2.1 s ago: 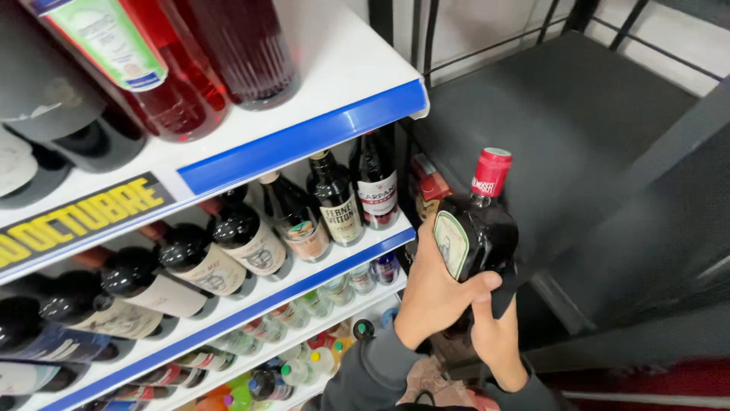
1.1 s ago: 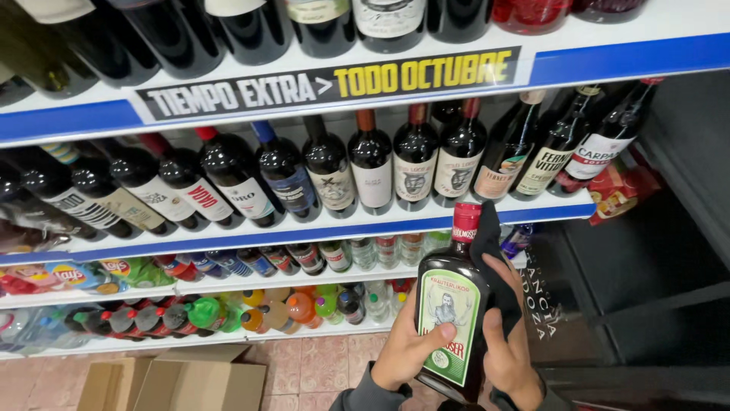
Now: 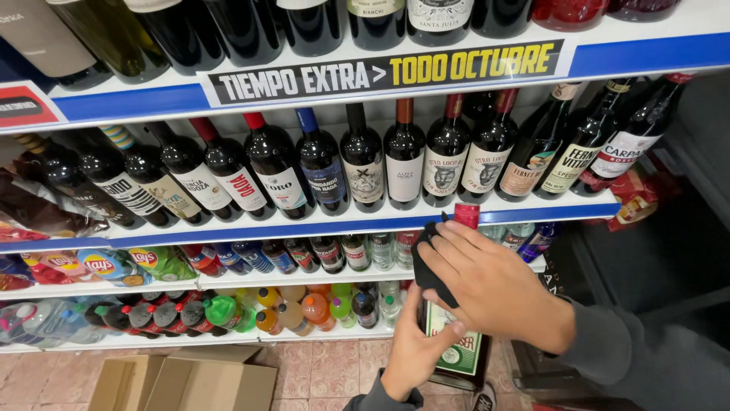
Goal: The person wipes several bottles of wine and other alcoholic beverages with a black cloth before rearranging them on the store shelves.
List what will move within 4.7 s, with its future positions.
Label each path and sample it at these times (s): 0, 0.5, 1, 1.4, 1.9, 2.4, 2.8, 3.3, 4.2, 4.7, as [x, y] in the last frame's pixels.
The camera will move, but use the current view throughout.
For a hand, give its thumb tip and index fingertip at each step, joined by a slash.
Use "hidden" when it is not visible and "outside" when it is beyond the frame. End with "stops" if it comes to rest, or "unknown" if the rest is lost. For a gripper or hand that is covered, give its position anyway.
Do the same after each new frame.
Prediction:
dark liqueur bottle with green label and red cap: [459, 325] [453, 308] [468, 323] [441, 310] [419, 280] [414, 309] [430, 273] [409, 277] [405, 301] [453, 305]
black cloth: [433, 265] [493, 252] [487, 239] [479, 241] [474, 314] [484, 317] [481, 284] [461, 331] [433, 275] [482, 281]
left hand: [462, 321]/[437, 295] [459, 317]/[442, 267] [457, 325]/[462, 298] [442, 317]/[437, 282] [426, 301]/[402, 258] [365, 247]/[399, 231] [388, 227]/[390, 250] [351, 238]/[352, 260] [408, 259]/[412, 279] [449, 354]/[434, 261]
right hand: [420, 295]/[421, 248] [486, 262]/[477, 238] [510, 214]/[483, 229] [476, 285]/[474, 238] [437, 342]/[453, 287] [458, 340]/[448, 290] [500, 281]/[467, 260] [487, 314]/[458, 286] [394, 346]/[426, 257] [442, 324]/[476, 253]

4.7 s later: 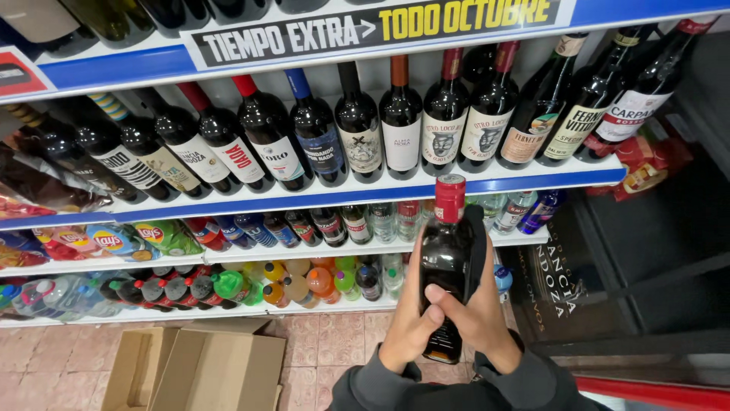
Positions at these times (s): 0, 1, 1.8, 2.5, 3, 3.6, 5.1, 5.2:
dark liqueur bottle with green label and red cap: [445, 268] [435, 301] [479, 294] [513, 257] [573, 221] [654, 168] outside outside
black cloth: [476, 245] [462, 252] [523, 268] [468, 230] [510, 177] [550, 163] outside outside
left hand: [436, 311]/[427, 226] [408, 299]/[433, 275] [434, 358]/[469, 339] [469, 274]/[503, 256] [526, 219]/[555, 203] [632, 218]/[576, 152] outside outside
right hand: [435, 287]/[470, 219] [466, 264]/[456, 223] [513, 240]/[485, 237] [635, 198]/[606, 183] [581, 255]/[579, 213] [652, 208]/[634, 170] outside outside

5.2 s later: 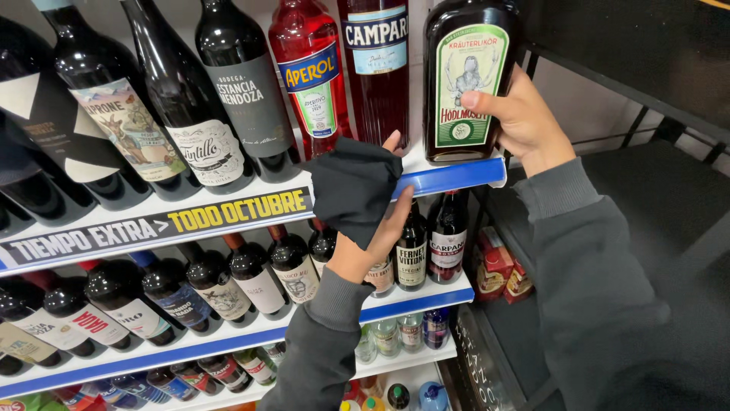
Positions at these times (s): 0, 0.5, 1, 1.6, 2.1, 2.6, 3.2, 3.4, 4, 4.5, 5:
dark liqueur bottle with green label and red cap: [469, 75] [460, 76] [459, 78] [465, 74] [465, 75] [466, 76] [464, 77] [464, 77] [461, 73] [424, 74] [424, 74]
black cloth: [354, 188] [356, 190] [352, 191] [352, 190] [352, 188] [352, 190] [351, 189] [352, 191] [351, 190] [230, 217] [210, 209]
left hand: [412, 187]/[395, 137] [416, 192]/[402, 148] [412, 191]/[403, 152] [414, 192]/[408, 151] [412, 190]/[406, 150] [414, 192]/[409, 154] [411, 193]/[410, 161] [413, 195]/[411, 168] [411, 195]/[409, 165] [295, 200]/[299, 168] [270, 196]/[279, 164]
right hand: [461, 99]/[461, 61] [456, 101]/[457, 63] [453, 101]/[455, 63] [457, 108]/[457, 69] [456, 108]/[456, 68] [458, 110]/[457, 67] [459, 115]/[460, 70] [454, 113]/[459, 66] [452, 111]/[457, 65] [493, 44]/outside outside

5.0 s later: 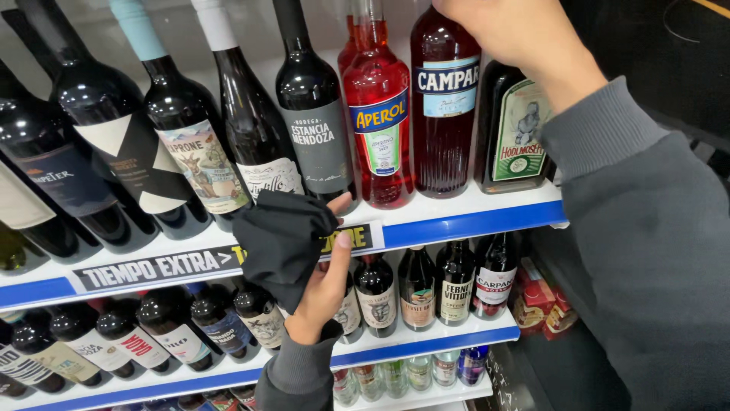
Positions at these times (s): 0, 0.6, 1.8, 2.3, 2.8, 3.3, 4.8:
black cloth: [283, 243] [376, 260] [375, 259] [372, 261] [335, 267] [312, 252] [201, 256]
Campari bottle: [445, 103] [447, 105] [456, 108] [451, 114] [445, 122] stops
left hand: [342, 232]/[347, 199] [419, 260]/[420, 257] [419, 261]/[422, 254] [417, 265]/[419, 258] [384, 270]/[384, 229] [361, 253]/[360, 214] [254, 250]/[246, 209]
right hand: outside/[453, 13] [386, 15]/[397, 31] [475, 135]/[481, 151] unknown

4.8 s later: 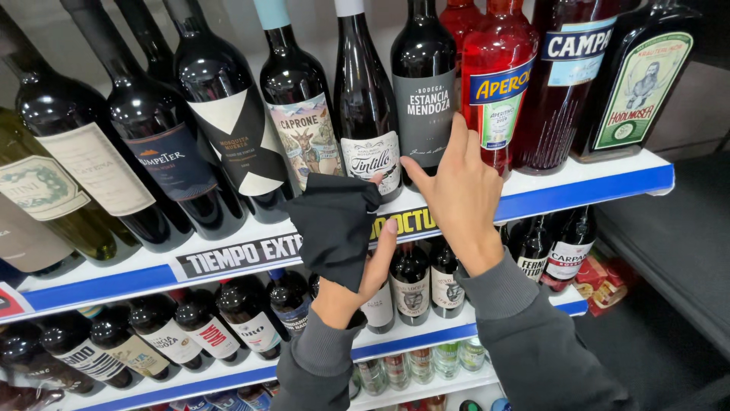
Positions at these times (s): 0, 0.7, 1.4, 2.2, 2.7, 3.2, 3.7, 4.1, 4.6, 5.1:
black cloth: [335, 226] [332, 221] [320, 229] [276, 236] [269, 238] [268, 241] [254, 256] [221, 247] [212, 242] [216, 240]
Estancia Mendoza wine bottle with grey label: [427, 105] [428, 107] [429, 109] [438, 88] stops
Tintillo wine bottle with white label: [367, 128] [367, 128] [367, 128] [367, 128] [369, 130] [369, 129] [370, 157] stops
left hand: [390, 218]/[377, 177] [385, 215]/[376, 173] [378, 222]/[370, 185] [330, 224]/[321, 188] [324, 229]/[313, 193] [320, 231]/[310, 194] [305, 238]/[293, 203] [277, 233]/[265, 196] [268, 234]/[259, 196] [270, 232]/[259, 194]
right hand: [407, 160]/[459, 116] [410, 163]/[459, 118] [410, 165]/[460, 120] [356, 78]/[384, 13] [338, 54]/[363, 47] [339, 57]/[365, 50] [288, 64]/[298, 21] [270, 52]/[298, 68] [281, 48]/[294, 59] [281, 46]/[295, 62]

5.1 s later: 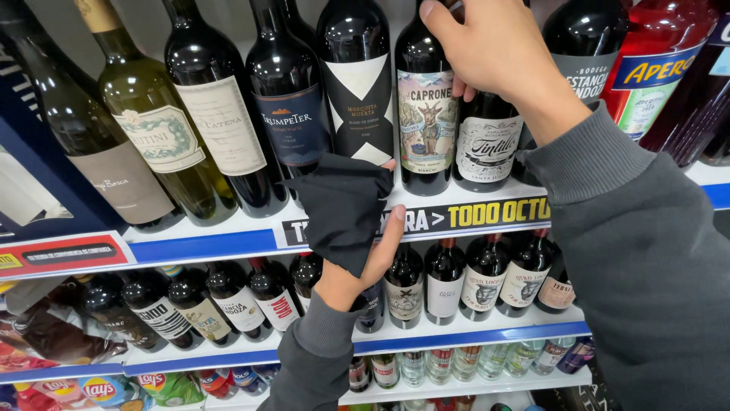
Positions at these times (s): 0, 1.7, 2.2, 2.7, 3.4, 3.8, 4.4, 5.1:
black cloth: [342, 209] [265, 217] [264, 217] [294, 281] outside outside outside outside
Caprone wine bottle with goat label: [427, 107] [431, 175] [431, 175] [431, 175] [431, 175] [431, 175] [431, 175] hidden
wine bottle with black and white X label: [359, 97] hidden hidden [368, 173] [368, 173] [368, 173] [368, 173] hidden
left hand: [399, 205]/[390, 165] [324, 208]/[319, 162] [322, 208]/[316, 163] [300, 308]/[371, 311] outside outside outside outside

